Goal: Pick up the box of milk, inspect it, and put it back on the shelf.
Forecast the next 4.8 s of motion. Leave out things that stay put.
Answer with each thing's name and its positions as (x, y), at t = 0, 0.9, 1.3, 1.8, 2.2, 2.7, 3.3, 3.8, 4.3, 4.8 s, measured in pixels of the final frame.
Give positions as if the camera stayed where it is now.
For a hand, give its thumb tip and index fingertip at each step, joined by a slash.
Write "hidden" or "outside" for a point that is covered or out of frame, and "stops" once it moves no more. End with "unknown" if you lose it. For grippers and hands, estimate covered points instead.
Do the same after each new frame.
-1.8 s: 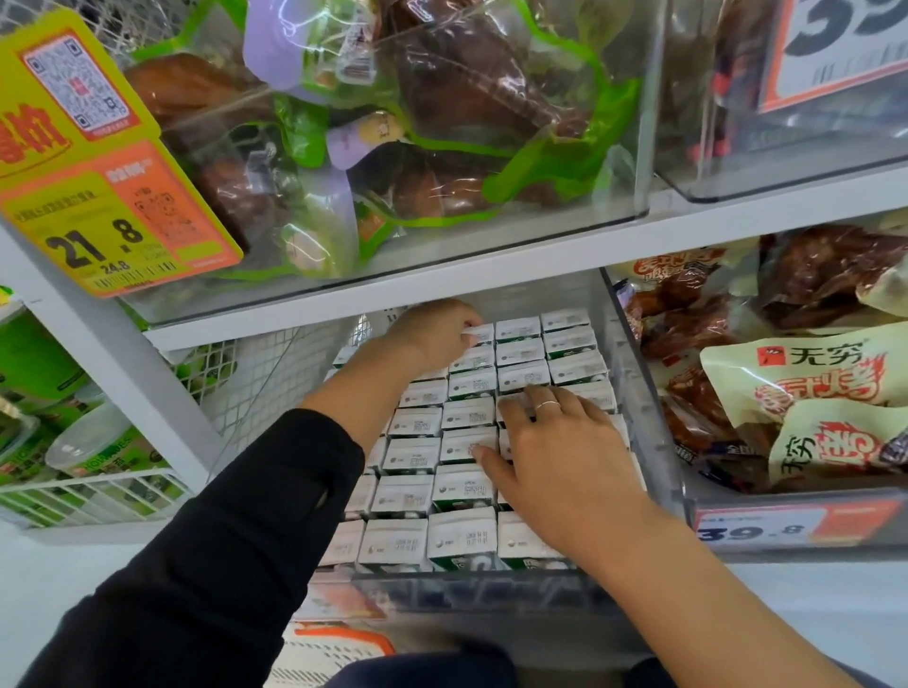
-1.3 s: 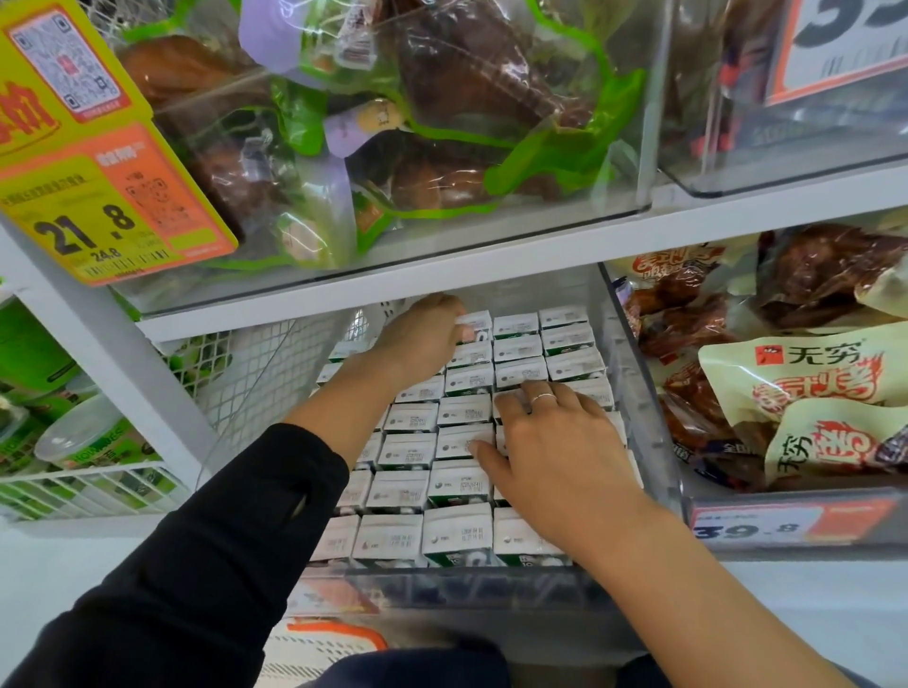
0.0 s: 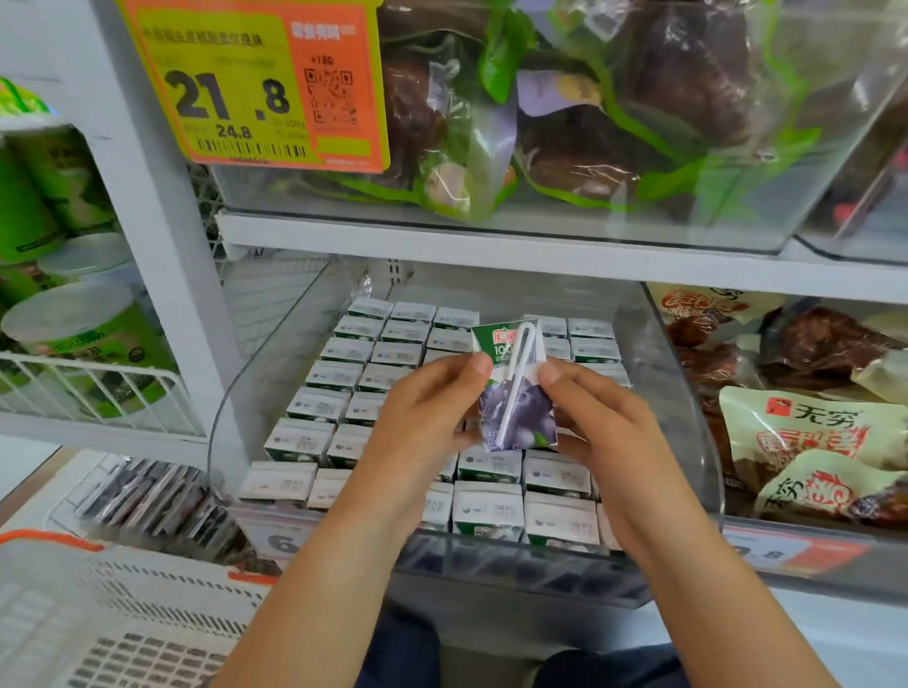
small grape-print drink carton: (514, 386) (509, 382) (504, 380) (497, 374) (504, 376) (488, 364) (528, 377) (514, 365) (503, 414) (541, 373)
left hand: (489, 357)/(509, 362) (491, 366)/(512, 348) (478, 346)/(507, 365) (472, 342)/(489, 357) (457, 327)/(485, 338) (475, 352)/(476, 330) (510, 359)/(504, 325) (506, 385)/(485, 320) (490, 448)/(503, 374) (534, 416)/(525, 339)
right hand: (538, 375)/(518, 365) (535, 384)/(533, 349) (561, 358)/(525, 352) (535, 379)/(521, 352) (515, 391)/(521, 363) (544, 367)/(529, 352) (571, 417)/(551, 353) (551, 414)/(549, 352) (476, 458)/(512, 367) (599, 358)/(578, 341)

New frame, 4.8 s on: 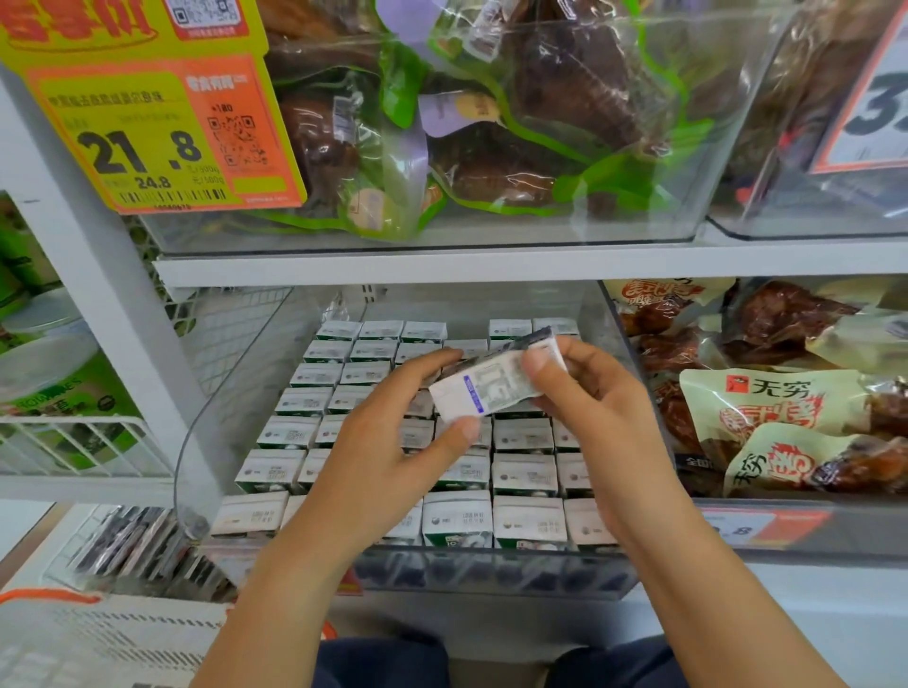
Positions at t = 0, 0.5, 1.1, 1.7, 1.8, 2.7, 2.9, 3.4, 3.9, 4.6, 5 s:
small grape-print drink carton: (497, 377) (447, 333) (454, 312) (465, 328) stops
small grape-print drink carton: (467, 346) (467, 346) (467, 346) (467, 346) (467, 346) (465, 326) (456, 358) (476, 418) (465, 415) (472, 395) (468, 401)
left hand: (486, 421)/(471, 347) (455, 355)/(454, 305) (444, 312)/(447, 280) (447, 328)/(458, 316) (458, 338)/(470, 331) (427, 321)/(444, 283) (411, 335)/(415, 305) (429, 374)/(436, 362) (408, 366)/(429, 358) (445, 378)/(473, 382) (445, 385)/(455, 373)
right hand: (535, 358)/(526, 342) (479, 417)/(505, 379) (481, 425)/(504, 387) (479, 425)/(503, 385) (480, 424)/(501, 383) (480, 422)/(502, 375) (484, 400)/(503, 350) (488, 401)/(484, 375) (485, 403)/(474, 379) (508, 390)/(491, 383) (479, 403)/(468, 395)

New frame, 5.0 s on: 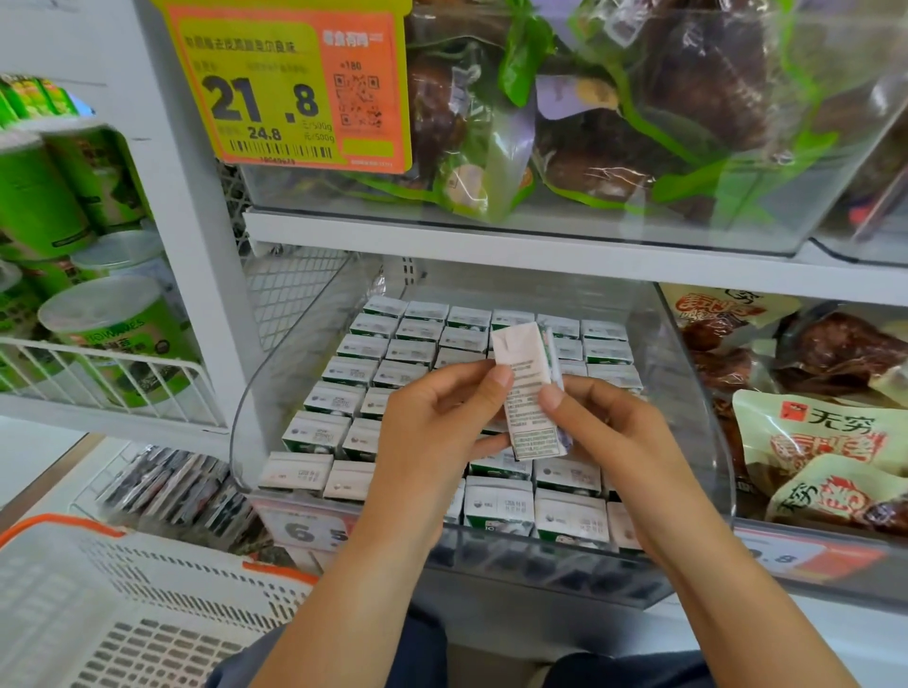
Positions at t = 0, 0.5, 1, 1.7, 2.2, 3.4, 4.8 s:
small grape-print drink carton: (531, 390) (536, 393) (525, 387) (514, 383) (523, 379) (574, 404) (508, 315)
left hand: (509, 372)/(517, 362) (518, 369)/(519, 363) (504, 364)/(495, 339) (519, 379)/(484, 317) (526, 419)/(497, 326) (583, 463)/(584, 382) (499, 329)/(507, 283)
right hand: (546, 393)/(525, 385) (545, 387)/(527, 392) (518, 396)/(565, 354) (520, 417)/(532, 355) (547, 437)/(562, 362) (523, 422)/(587, 322) (521, 429)/(541, 379)

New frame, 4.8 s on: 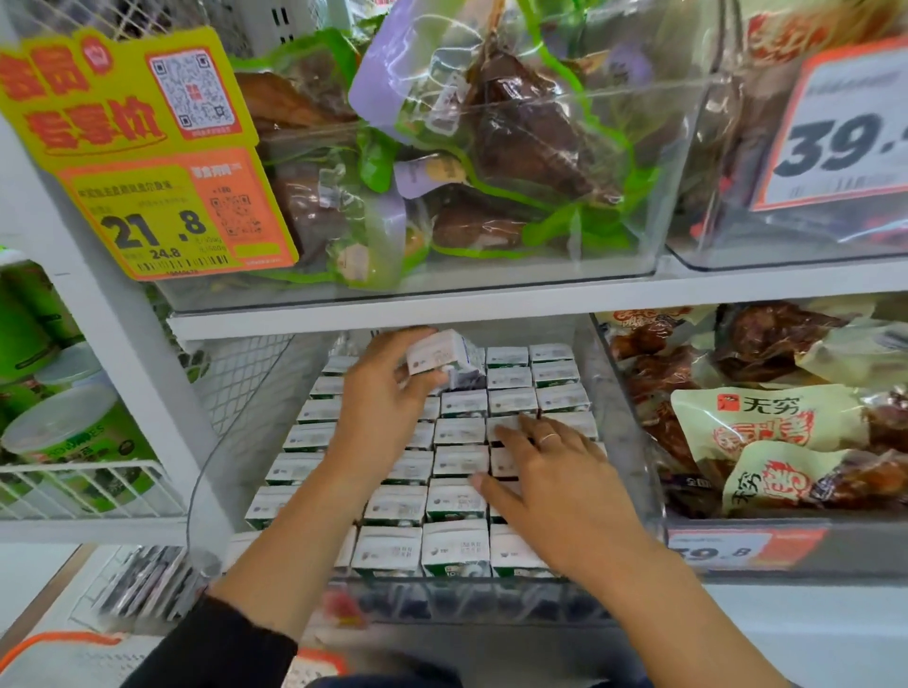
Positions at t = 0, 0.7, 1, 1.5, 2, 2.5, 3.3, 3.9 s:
small grape-print drink carton: (445, 359) (466, 371) stops
small grape-print drink carton: (464, 401) (464, 401) (464, 401) (468, 400) (446, 386) (448, 434) (432, 433) (434, 432)
left hand: (440, 373)/(438, 330) (461, 383)/(463, 358) (469, 398)/(472, 382) (473, 403)/(459, 387) (423, 356)/(423, 356) (382, 414)/(414, 400) (375, 415)/(392, 400) (357, 405)/(393, 402)
right hand: (470, 467)/(490, 413) (470, 463)/(496, 415) (471, 464)/(497, 416) (470, 462)/(496, 414) (478, 444)/(498, 394) (440, 477)/(449, 409) (432, 471)/(454, 418) (436, 482)/(454, 410)

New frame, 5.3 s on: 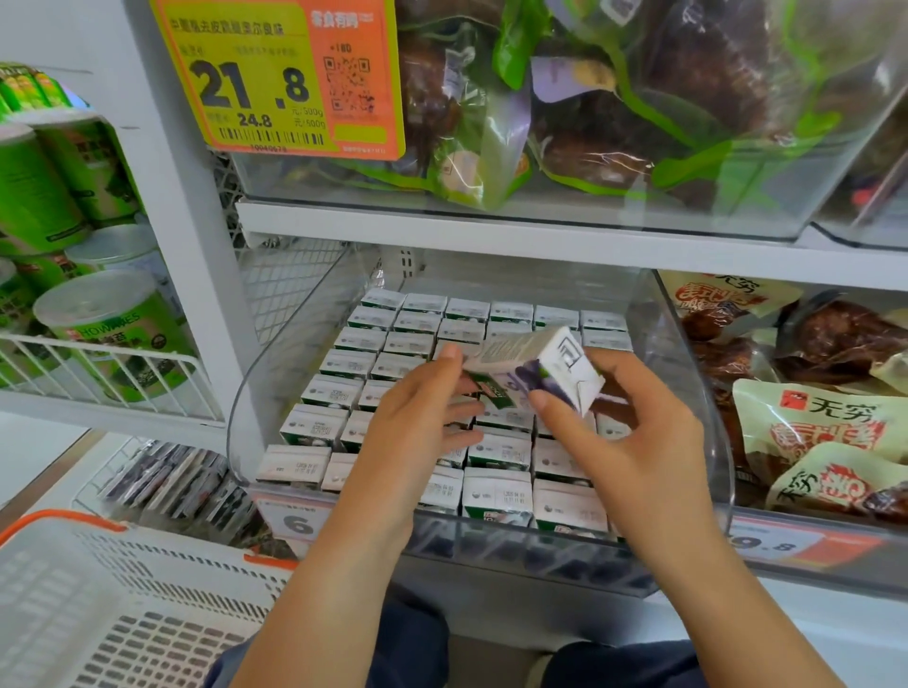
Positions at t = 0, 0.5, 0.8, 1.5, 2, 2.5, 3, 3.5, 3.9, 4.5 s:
small grape-print drink carton: (533, 372) (522, 399) (489, 394) (498, 370) (510, 332) (508, 355) (515, 356) hidden hidden hidden
small grape-print drink carton: (509, 383) (509, 383) (509, 383) (509, 383) (509, 383) (509, 383) (507, 384) (530, 342) (556, 384) (541, 376)
left hand: (459, 339)/(480, 350) (471, 350)/(501, 366) (469, 347)/(460, 364) (497, 358)/(492, 325) (506, 337)/(513, 298) (505, 354)/(507, 333) (493, 393)/(499, 362) (522, 309)/(515, 299) (498, 319)/(530, 342) (501, 330)/(530, 320)
right hand: (531, 393)/(553, 364) (511, 424)/(531, 355) (506, 447)/(492, 375) (543, 395)/(535, 351) (533, 417)/(551, 369) (533, 418)/(550, 370) (531, 419)/(550, 369) (534, 401)/(551, 353) (565, 388)/(557, 356) (554, 393)/(556, 343)

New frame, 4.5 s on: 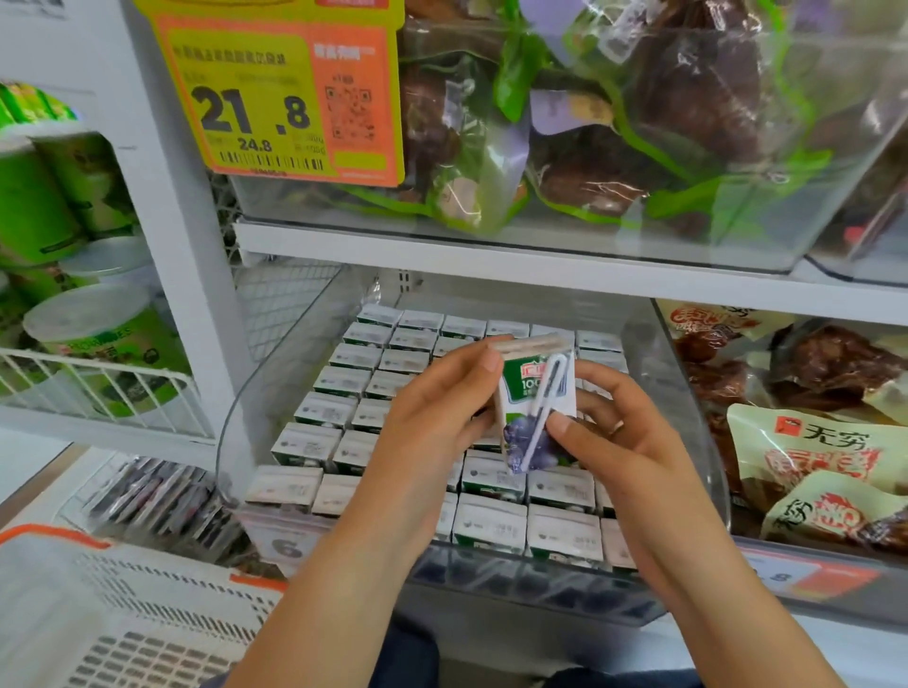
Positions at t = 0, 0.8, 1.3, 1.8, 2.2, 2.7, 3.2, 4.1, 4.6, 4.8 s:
small grape-print drink carton: (536, 403) (519, 395) (550, 389) (535, 395) (550, 378) (516, 404) (531, 407) (532, 374) (550, 396) (503, 420)
left hand: (497, 356)/(526, 344) (486, 360)/(514, 367) (521, 390)/(530, 362) (518, 380)/(522, 356) (503, 354)/(510, 334) (502, 373)/(492, 358) (499, 365)/(509, 348) (463, 342)/(488, 346) (484, 350)/(510, 401) (482, 348)/(495, 393)
right hand: (549, 418)/(552, 368) (576, 388)/(536, 370) (540, 428)/(567, 363) (529, 438)/(545, 368) (557, 407)/(563, 355) (528, 423)/(526, 396) (559, 394)/(526, 392) (546, 431)/(534, 396) (540, 433)/(572, 381) (516, 473)/(510, 411)

